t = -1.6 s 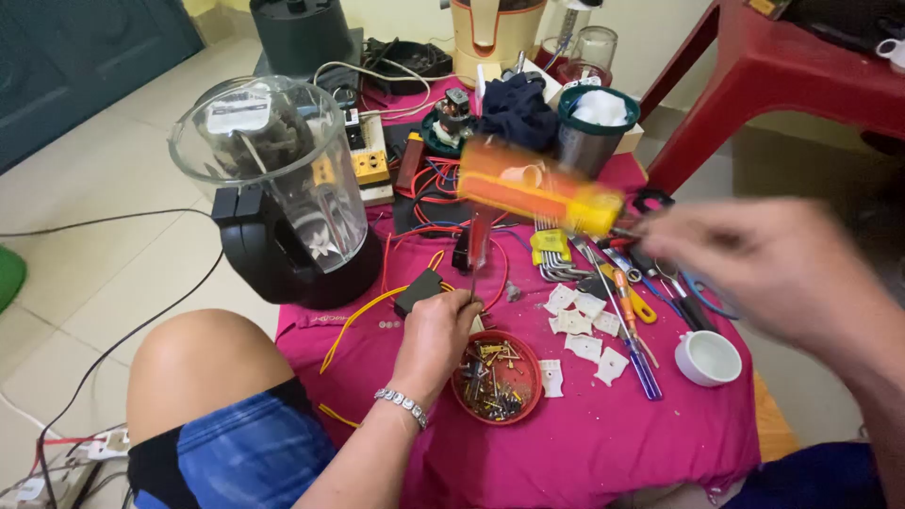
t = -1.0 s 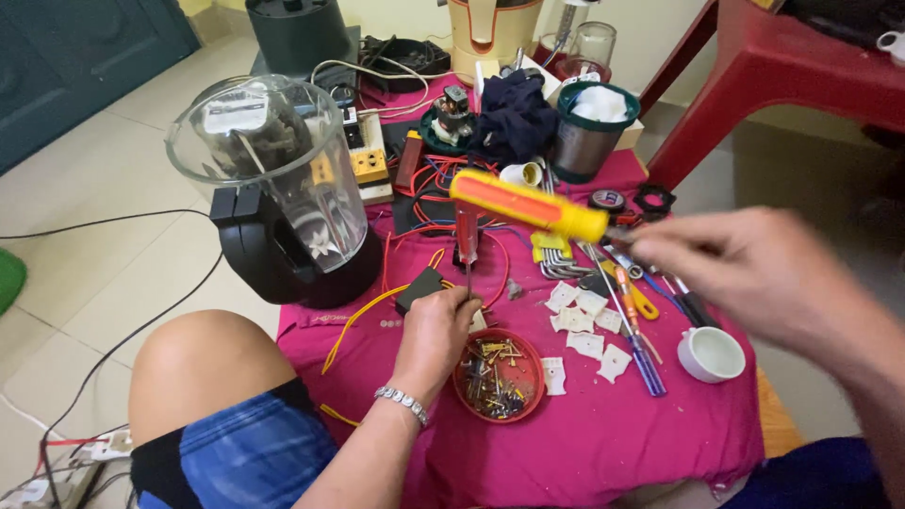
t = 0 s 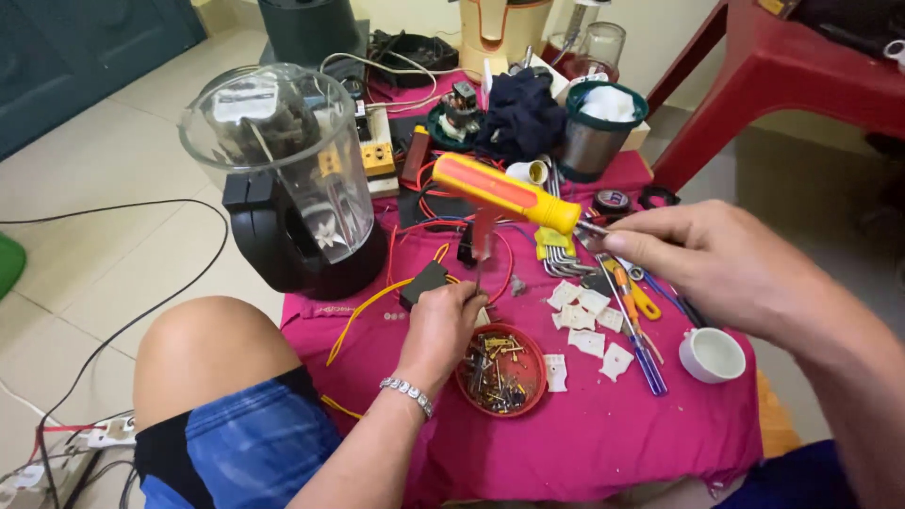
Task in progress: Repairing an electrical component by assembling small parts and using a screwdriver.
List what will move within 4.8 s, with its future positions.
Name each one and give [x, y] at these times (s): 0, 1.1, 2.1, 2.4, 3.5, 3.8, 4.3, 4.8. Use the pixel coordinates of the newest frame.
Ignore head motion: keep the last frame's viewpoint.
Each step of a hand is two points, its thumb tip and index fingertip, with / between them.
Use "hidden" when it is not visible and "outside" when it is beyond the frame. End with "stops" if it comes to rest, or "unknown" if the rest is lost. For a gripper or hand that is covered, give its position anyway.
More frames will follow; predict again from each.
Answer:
yellow-handled screwdriver: [530, 202] [528, 262] stops
thin red-handled screwdriver: [481, 262] [485, 267] [567, 360] [558, 360] [550, 341] [546, 345] [541, 344] [528, 351]
white electrical plug: [482, 318] [482, 318] [478, 317] [478, 318] [461, 270] stops
left hand: [484, 298]/[468, 314] [473, 287]/[480, 283] [464, 322]/[474, 313] [464, 325]/[472, 311] [468, 280]/[466, 270] [467, 281]/[467, 269] [469, 283]/[461, 267] [464, 282]/[459, 268]
right hand: [611, 241]/[595, 249] [562, 293]/[555, 281] [564, 384]/[539, 348] [550, 381]/[541, 350] [567, 360]/[557, 350] [563, 365]/[553, 355] [564, 364]/[550, 356] [539, 373]/[528, 360]

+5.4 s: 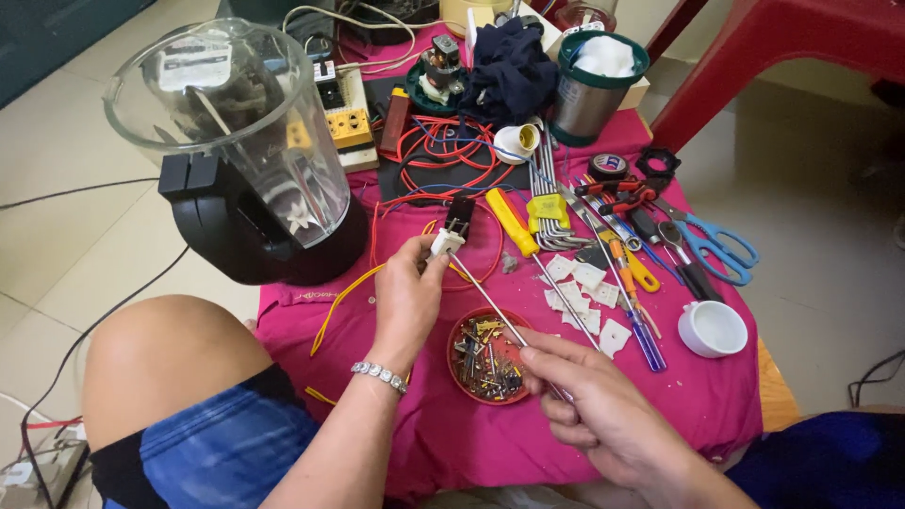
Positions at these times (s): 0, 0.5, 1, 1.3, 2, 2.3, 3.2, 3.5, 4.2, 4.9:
thin red-handled screwdriver: [512, 328] [524, 328] [510, 328] [514, 326] [518, 329] [520, 335] [491, 339] [496, 343] [499, 355] [514, 331]
white electrical plug: [447, 243] [448, 252] [439, 234] [445, 241] [445, 249] [441, 233] [433, 249] [439, 252] [444, 261] [437, 260]
left hand: [446, 257]/[445, 242] [445, 266]/[447, 250] [438, 247]/[436, 233] [440, 257]/[443, 240] [443, 263]/[446, 246] [436, 249]/[437, 231] [435, 263]/[442, 243] [441, 265]/[448, 248] [446, 273]/[448, 272] [446, 266]/[447, 257]
right hand: [522, 357]/[503, 331] [533, 353]/[524, 324] [532, 330]/[524, 353] [525, 344]/[506, 317] [522, 356]/[513, 318] [521, 360]/[499, 323] [502, 366]/[495, 335] [504, 371]/[497, 340] [506, 388]/[499, 346] [530, 381]/[522, 325]

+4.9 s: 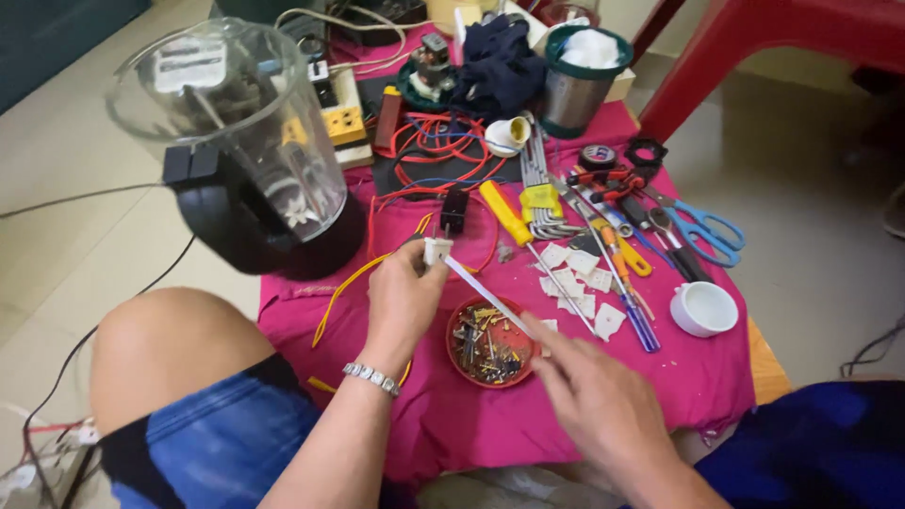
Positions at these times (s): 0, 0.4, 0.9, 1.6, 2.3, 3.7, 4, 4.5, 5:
thin red-handled screwdriver: [515, 320] [542, 279] [518, 265] stops
white electrical plug: [437, 252] [426, 249] [441, 260] [443, 268] [448, 274] [459, 260] [430, 247] stops
black rectangular electrical housing: [405, 252] [405, 252] [405, 252] [405, 252] [405, 252] [405, 252] [405, 252] [407, 245] [464, 228]
small translucent gray part: [503, 253] [503, 253] [503, 253] [503, 253] [503, 253] [503, 253] [503, 253] [502, 228] [500, 196]
left hand: [446, 258]/[447, 249] [445, 253]/[430, 250] [452, 254]/[448, 255] [452, 272]/[442, 266] [453, 281]/[441, 272] [471, 273]/[461, 260] [466, 279]/[451, 256] [419, 269]/[393, 243] [451, 213]/[466, 218]
right hand: [533, 365]/[522, 311] [560, 315]/[553, 285] [527, 311]/[525, 304] [535, 310]/[532, 303] [549, 332]/[539, 320] [550, 335]/[540, 332] [525, 295]/[521, 287] [500, 256]/[499, 251] [499, 198]/[501, 178]

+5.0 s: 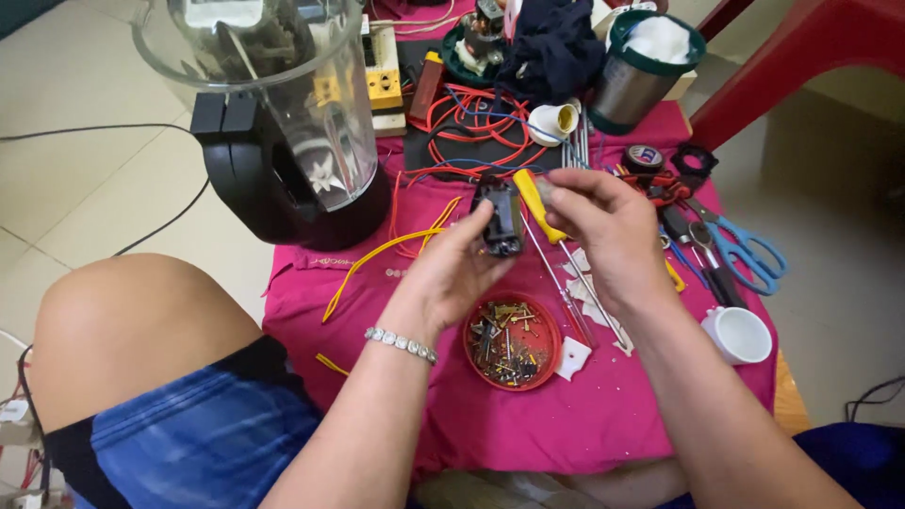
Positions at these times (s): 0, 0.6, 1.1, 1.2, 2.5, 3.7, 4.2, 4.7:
black rectangular electrical housing: [501, 221] [516, 228] [498, 226] [498, 228] [506, 225] [491, 233] [494, 242] [490, 257]
small translucent gray part: [546, 191] [533, 210] hidden hidden hidden hidden hidden hidden
left hand: [491, 203]/[503, 209] [487, 206]/[511, 223] [472, 212]/[497, 227] [473, 211]/[498, 229] [491, 211]/[504, 236] [468, 225]/[486, 244] [474, 223]/[501, 246] [478, 231]/[497, 260]
right hand: [548, 194]/[553, 172] [537, 217]/[535, 198] [528, 254]/[521, 237] [522, 257]/[518, 240] [506, 246]/[504, 232] [541, 247]/[543, 236] [491, 266]/[489, 252] [509, 246]/[506, 235]

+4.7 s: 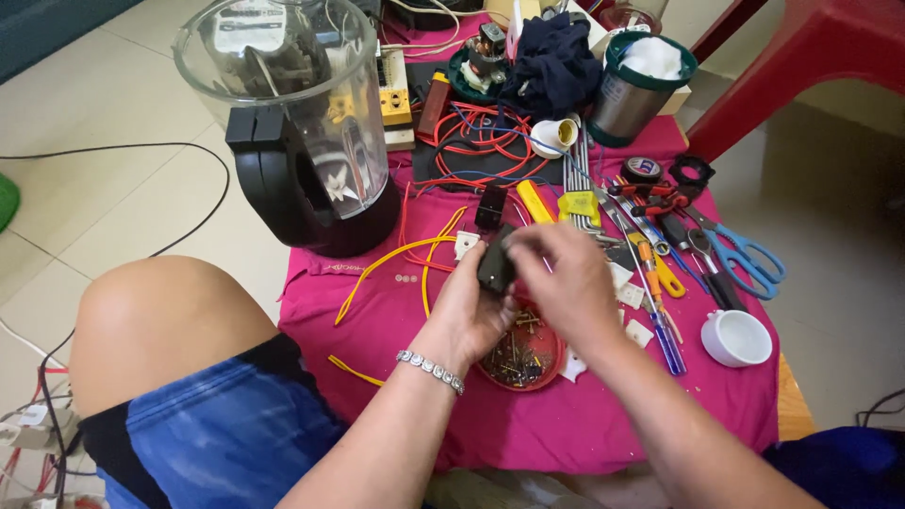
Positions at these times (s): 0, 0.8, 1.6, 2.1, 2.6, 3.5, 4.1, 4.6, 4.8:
yellow-handled screwdriver: [542, 213] [542, 213] [532, 222] [612, 198] [676, 347] [645, 323] stops
thin red-handled screwdriver: [522, 218] [522, 218] [522, 218] [522, 218] [522, 218] [553, 271] [638, 248] hidden hidden
black rectangular electrical housing: [496, 262] [458, 244] [459, 245] [453, 257] stops
small translucent gray part: hidden [488, 260] [478, 270] [471, 283] [473, 290] [472, 284] stops
left hand: [484, 236]/[503, 264] [439, 240]/[477, 239] [436, 236]/[466, 241] [431, 245]/[461, 254] [434, 252]/[462, 254] [436, 246]/[465, 257] [439, 246]/[467, 257] [440, 239]/[471, 250] [432, 242]/[465, 253]
right hand: [514, 249]/[511, 239] [494, 240]/[503, 245] [537, 232]/[551, 220] [593, 222]/[610, 182] [670, 364]/[640, 321] [553, 282]/[562, 285] [638, 264]/[642, 255] [564, 228]/[598, 210] [562, 214]/[591, 197]

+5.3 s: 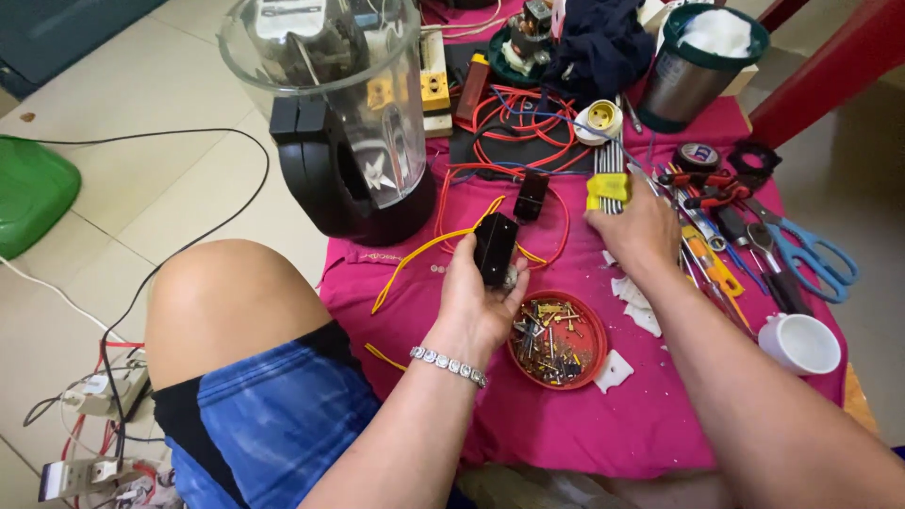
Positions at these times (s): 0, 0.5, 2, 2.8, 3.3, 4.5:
yellow-handled screwdriver: [712, 340] [712, 340] [712, 340] [716, 361] [693, 342] [691, 361]
black rectangular electrical housing: [495, 249] [494, 248] [475, 250] [486, 252] stops
bunch of white plastic plates: [631, 294] [631, 294] [593, 232] [567, 248] stops
left hand: [472, 232]/[502, 249] [473, 229]/[500, 246] [452, 232]/[467, 252] [464, 237]/[481, 242] [461, 235]/[480, 253] [460, 236]/[479, 254]
right hand: [586, 214]/[628, 178] [634, 216]/[644, 197] [626, 221]/[612, 212] [677, 299]/[667, 266] [665, 299]/[657, 271] [642, 326]/[634, 313]

